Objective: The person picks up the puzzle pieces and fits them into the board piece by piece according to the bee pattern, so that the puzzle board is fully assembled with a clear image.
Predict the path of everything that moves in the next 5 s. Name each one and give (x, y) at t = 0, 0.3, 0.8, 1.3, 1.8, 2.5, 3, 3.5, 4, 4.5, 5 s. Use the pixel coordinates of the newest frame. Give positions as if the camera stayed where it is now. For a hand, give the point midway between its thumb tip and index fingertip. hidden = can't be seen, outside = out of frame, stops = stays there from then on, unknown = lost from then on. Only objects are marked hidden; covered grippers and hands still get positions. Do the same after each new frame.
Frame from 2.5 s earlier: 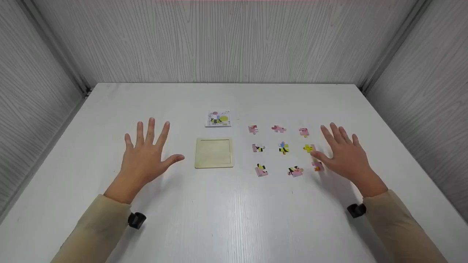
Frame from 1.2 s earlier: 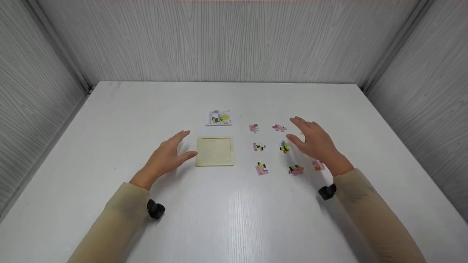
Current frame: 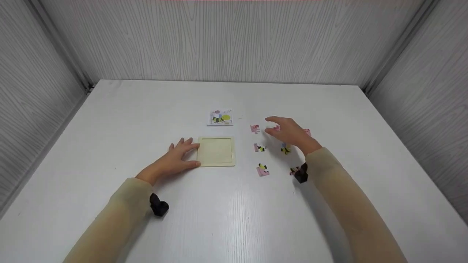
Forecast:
pink corner puzzle piece with red patch: (254, 129) (254, 129) (254, 129) (254, 130) (253, 130) (244, 128) (232, 131) (220, 135) (211, 140) (207, 142) (207, 144)
right hand: (262, 122) (259, 123) (254, 126) (254, 126) (253, 126) (244, 126) (232, 128) (220, 133) (212, 136) (207, 138) (208, 140)

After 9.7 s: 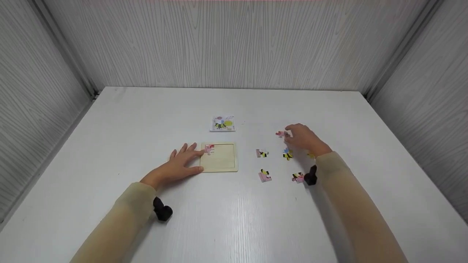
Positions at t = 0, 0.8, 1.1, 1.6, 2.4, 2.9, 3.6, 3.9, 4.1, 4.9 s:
pink edge puzzle piece with red tab: (283, 134) (282, 136) (281, 135) (274, 134) (254, 139) (241, 141) (228, 145) (224, 146) (221, 146) (219, 148)
right hand: (282, 131) (282, 134) (280, 133) (273, 133) (253, 137) (241, 140) (228, 144) (224, 144) (223, 145) (220, 146)

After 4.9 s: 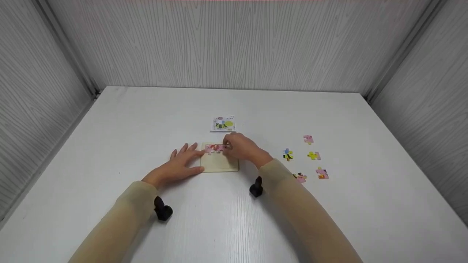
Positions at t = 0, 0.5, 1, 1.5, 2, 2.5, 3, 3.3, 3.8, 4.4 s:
right hand: (221, 146) (219, 145) (218, 145) (218, 145) (218, 146) (217, 147) (220, 146) (230, 142) (244, 138) (264, 134)

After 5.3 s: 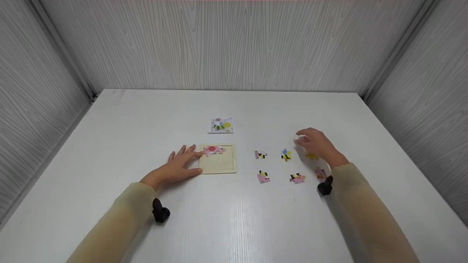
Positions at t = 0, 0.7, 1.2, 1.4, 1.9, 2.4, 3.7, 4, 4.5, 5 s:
pink corner puzzle piece with yellow tab: (306, 140) (306, 140) (306, 140) (306, 140) (306, 141) (300, 141) (263, 143) (252, 143) (241, 142) (232, 145)
right hand: (293, 134) (304, 135) (305, 136) (305, 137) (306, 137) (300, 137) (261, 140) (251, 140) (240, 140) (231, 143)

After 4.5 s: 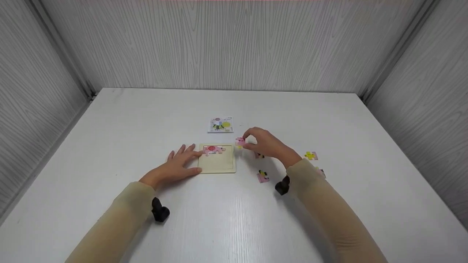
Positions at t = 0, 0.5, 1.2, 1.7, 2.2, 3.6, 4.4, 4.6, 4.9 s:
pink corner puzzle piece with yellow tab: (241, 142) (232, 144) (228, 150) stops
right hand: (240, 140) (231, 143) (227, 146) (226, 147) (223, 148) (242, 144) (259, 148) (259, 150) (259, 153)

